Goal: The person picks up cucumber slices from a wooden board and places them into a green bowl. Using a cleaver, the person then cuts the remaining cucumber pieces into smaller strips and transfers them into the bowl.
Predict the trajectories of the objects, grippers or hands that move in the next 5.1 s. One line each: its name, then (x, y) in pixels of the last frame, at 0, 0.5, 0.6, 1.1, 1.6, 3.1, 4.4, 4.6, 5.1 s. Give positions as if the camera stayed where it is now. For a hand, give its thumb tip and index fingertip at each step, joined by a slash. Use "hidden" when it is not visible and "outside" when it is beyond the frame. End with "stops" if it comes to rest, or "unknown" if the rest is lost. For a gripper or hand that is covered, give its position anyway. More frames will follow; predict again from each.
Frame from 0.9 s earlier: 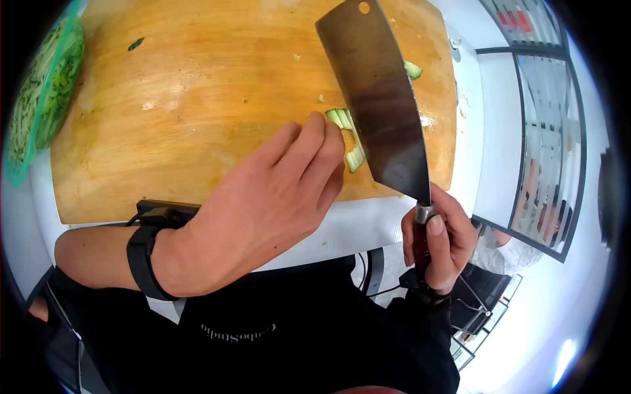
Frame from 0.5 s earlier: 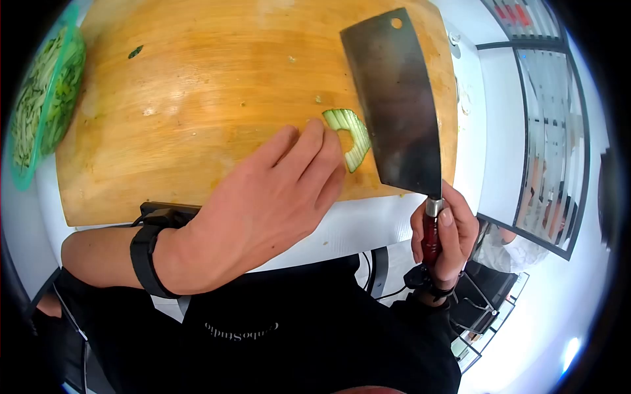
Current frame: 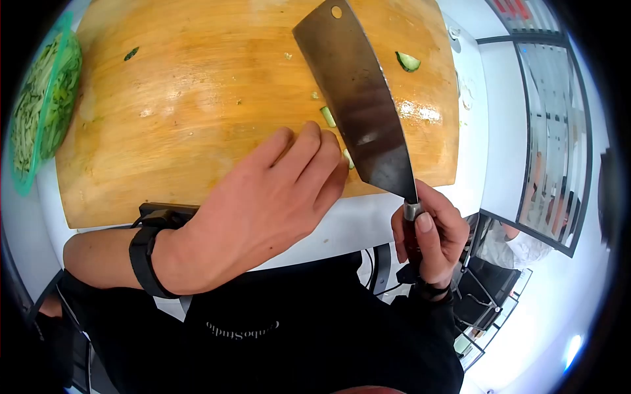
cleaver with red handle: (362, 108) (353, 106) (351, 106) (373, 98) (401, 113) (339, 135) (347, 143) (358, 134) (362, 137)
bunch of cucumber strips: (331, 122) (331, 122) (331, 122) (331, 122) (331, 122) (307, 142) (291, 119) (274, 147) (263, 177)
small cucumber piece: hidden hidden hidden hidden hidden hidden (307, 182) (307, 182) (285, 175)
left hand: (297, 192)/(328, 158) (294, 191)/(327, 157) (295, 191)/(327, 156) (294, 190)/(323, 158) (294, 185)/(316, 150) (345, 201)/(378, 183) (322, 135)/(344, 115) (293, 162)/(320, 127) (275, 188)/(283, 168)
right hand: (422, 215)/(406, 178) (413, 215)/(398, 171) (412, 215)/(396, 172) (430, 215)/(415, 171) (449, 192)/(428, 160) (408, 196)/(373, 190) (406, 188)/(401, 178) (409, 187)/(405, 181) (409, 186)/(407, 190)

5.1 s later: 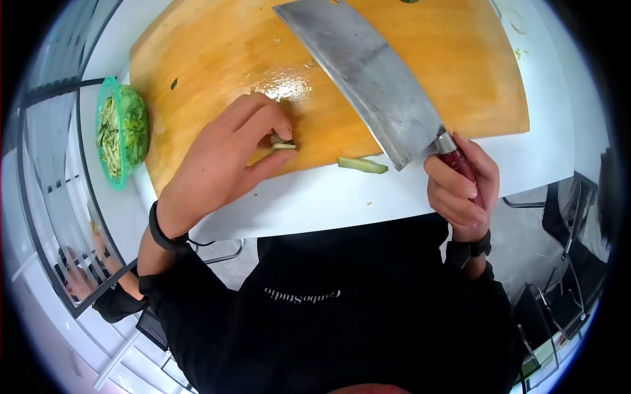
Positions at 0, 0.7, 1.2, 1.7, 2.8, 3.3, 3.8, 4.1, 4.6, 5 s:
bunch of cucumber strips: (283, 146) (279, 147) (306, 158) hidden (89, 137) (96, 138) (108, 135) stops
long cucumber slice: (362, 165) (362, 165) (362, 165) hidden (82, 130) (87, 129) (92, 127) (94, 127) (97, 123) (89, 124)
left hand: (288, 153)/(283, 135) (279, 160)/(287, 142) (302, 168)/(317, 151) (350, 193)/(379, 176) (82, 134)/(86, 120) (92, 137)/(93, 133) (92, 136)/(89, 129) (96, 135)/(89, 123) (97, 133)/(98, 127) (91, 133)/(98, 127)
right hand: (455, 134)/(439, 137) (454, 133)/(440, 142) (453, 132)/(445, 146) (453, 131)/(444, 150) (451, 135)/(422, 131) (452, 135)/(422, 125) stops

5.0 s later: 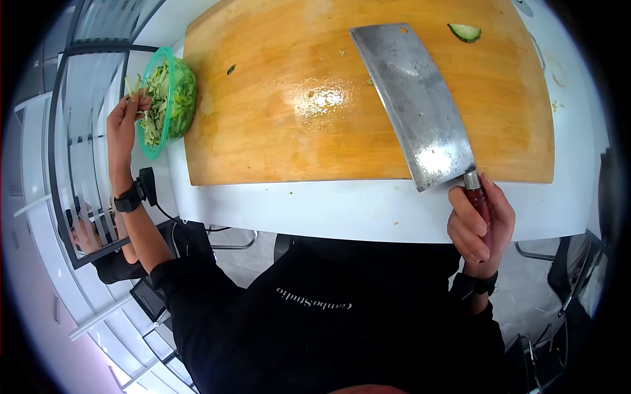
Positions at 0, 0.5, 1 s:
cleaver with red handle: (419, 108) (418, 110) (509, 104)
left hand: (135, 96)/(143, 92) (133, 107)/(136, 95) (136, 97)/(140, 78)
right hand: (483, 175)/(463, 163) (485, 172)/(476, 183) (519, 197)/(502, 166)

